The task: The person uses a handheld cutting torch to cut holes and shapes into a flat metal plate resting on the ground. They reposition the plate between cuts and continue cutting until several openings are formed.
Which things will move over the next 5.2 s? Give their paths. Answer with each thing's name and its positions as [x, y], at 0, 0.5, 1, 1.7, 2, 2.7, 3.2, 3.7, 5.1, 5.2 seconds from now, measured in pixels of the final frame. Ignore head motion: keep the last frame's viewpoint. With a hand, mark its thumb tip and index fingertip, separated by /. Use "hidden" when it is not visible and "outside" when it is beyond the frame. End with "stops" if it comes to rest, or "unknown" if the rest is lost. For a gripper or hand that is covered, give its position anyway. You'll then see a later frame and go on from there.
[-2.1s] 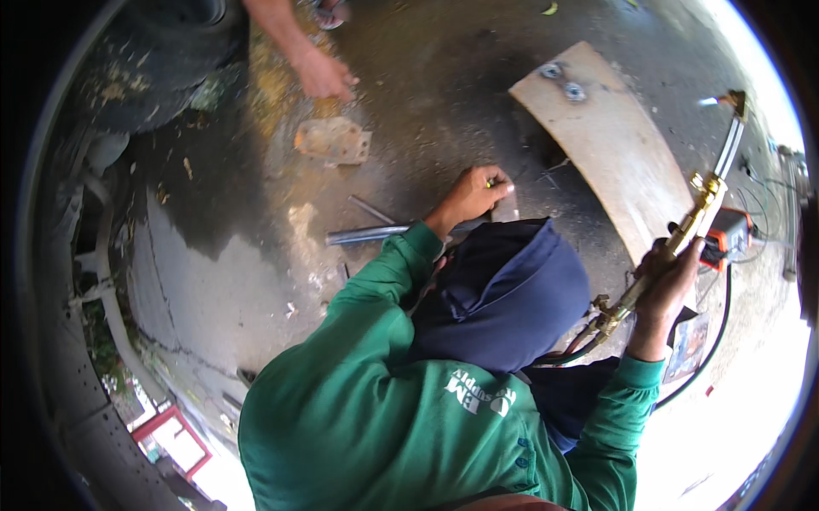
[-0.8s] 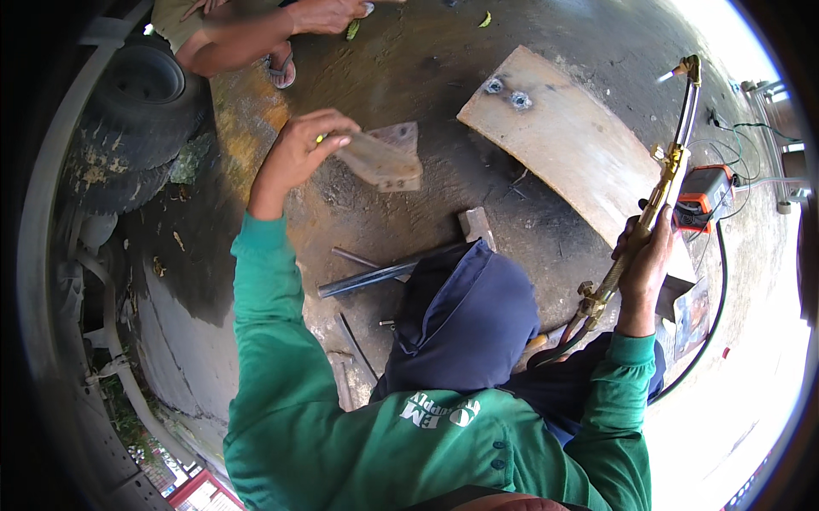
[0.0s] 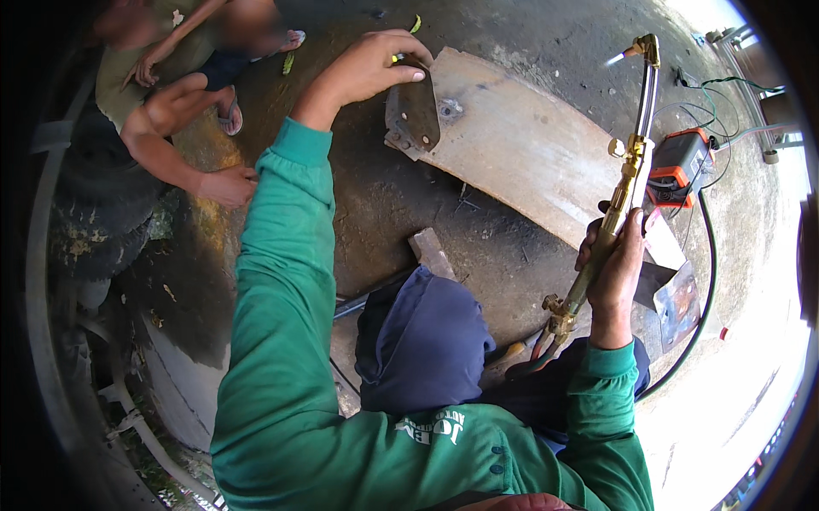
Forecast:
brass cutting torch: [630, 185] [618, 172] [597, 130] [592, 133] [581, 135] [586, 136] [585, 134] [579, 135] [607, 136] [607, 135]
small yellow lighter: [395, 59] hidden hidden hidden hidden hidden hidden [400, 99] hidden hidden
left hand: [418, 77]/[424, 57] [443, 101]/[402, 42] [434, 94]/[393, 54] [447, 107]/[405, 59] [445, 105]/[400, 57] [445, 108]/[402, 60] [440, 109]/[402, 61] [441, 115]/[405, 62] [404, 97]/[410, 77] [404, 97]/[409, 78]
right hand: [641, 210]/[599, 205] [628, 199]/[589, 199] [605, 142]/[574, 162] [606, 154]/[574, 159] [597, 153]/[565, 159] [601, 155]/[569, 159] [597, 151]/[570, 161] [586, 147]/[564, 158] [623, 150]/[588, 156] [622, 149]/[588, 155]

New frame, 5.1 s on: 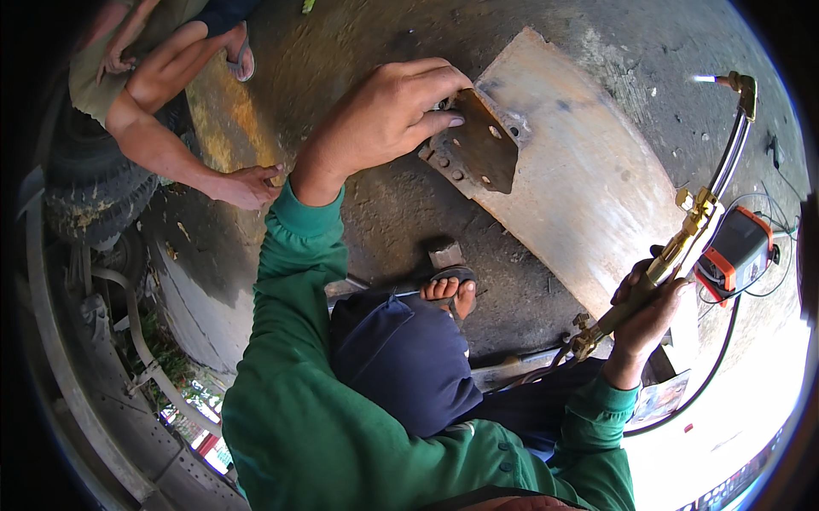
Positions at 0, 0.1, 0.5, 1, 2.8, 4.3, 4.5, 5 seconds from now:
rusty angle bracket with holes: [477, 143] [476, 144] [479, 143] [479, 142] [478, 140] [465, 160] [465, 161] [474, 171]
left hand: [452, 117]/[466, 91] [452, 117]/[464, 91] [452, 116]/[463, 87] [453, 115]/[463, 87] [453, 113]/[460, 86] [438, 133]/[454, 96] [440, 134]/[454, 98] [443, 141]/[454, 104]

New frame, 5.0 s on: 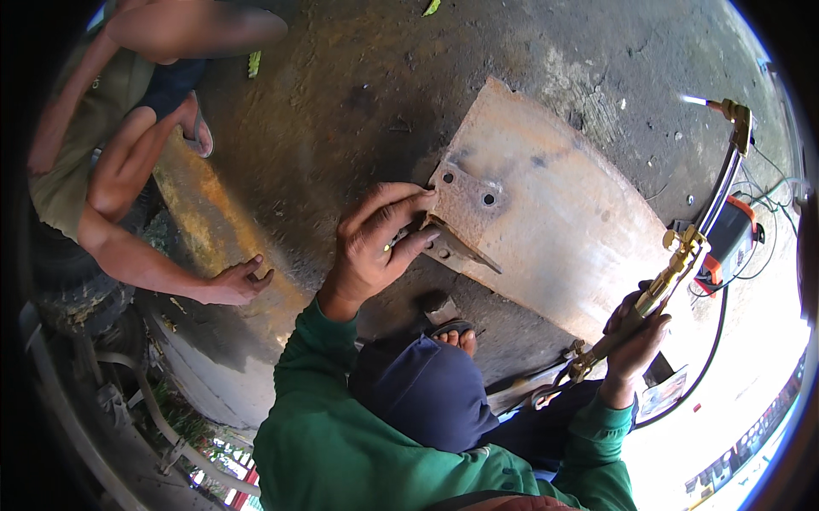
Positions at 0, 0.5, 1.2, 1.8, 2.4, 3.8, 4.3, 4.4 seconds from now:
brass cutting torch: [676, 275] [664, 281] [666, 306] [659, 353] [675, 407] [652, 410] [619, 432] [605, 430]
rusty angle bracket with holes: [457, 245] [469, 245] [456, 231] [448, 239] [458, 229] [443, 239] [474, 258] [447, 257]
small yellow lighter: [388, 247] [393, 245] [392, 264] hidden hidden hidden hidden hidden
left hand: [423, 230]/[429, 196] [432, 228]/[434, 193] [461, 267]/[402, 173] [440, 203]/[329, 130] outside [441, 182]/[353, 121] [475, 211]/[425, 171] [466, 212]/[394, 144]
right hand: [673, 319]/[644, 280] [666, 330]/[632, 286] [656, 357]/[630, 306] [624, 374]/[629, 354] [645, 417]/[642, 405] [618, 414]/[615, 406] [603, 456]/[589, 419] [599, 454]/[582, 417]

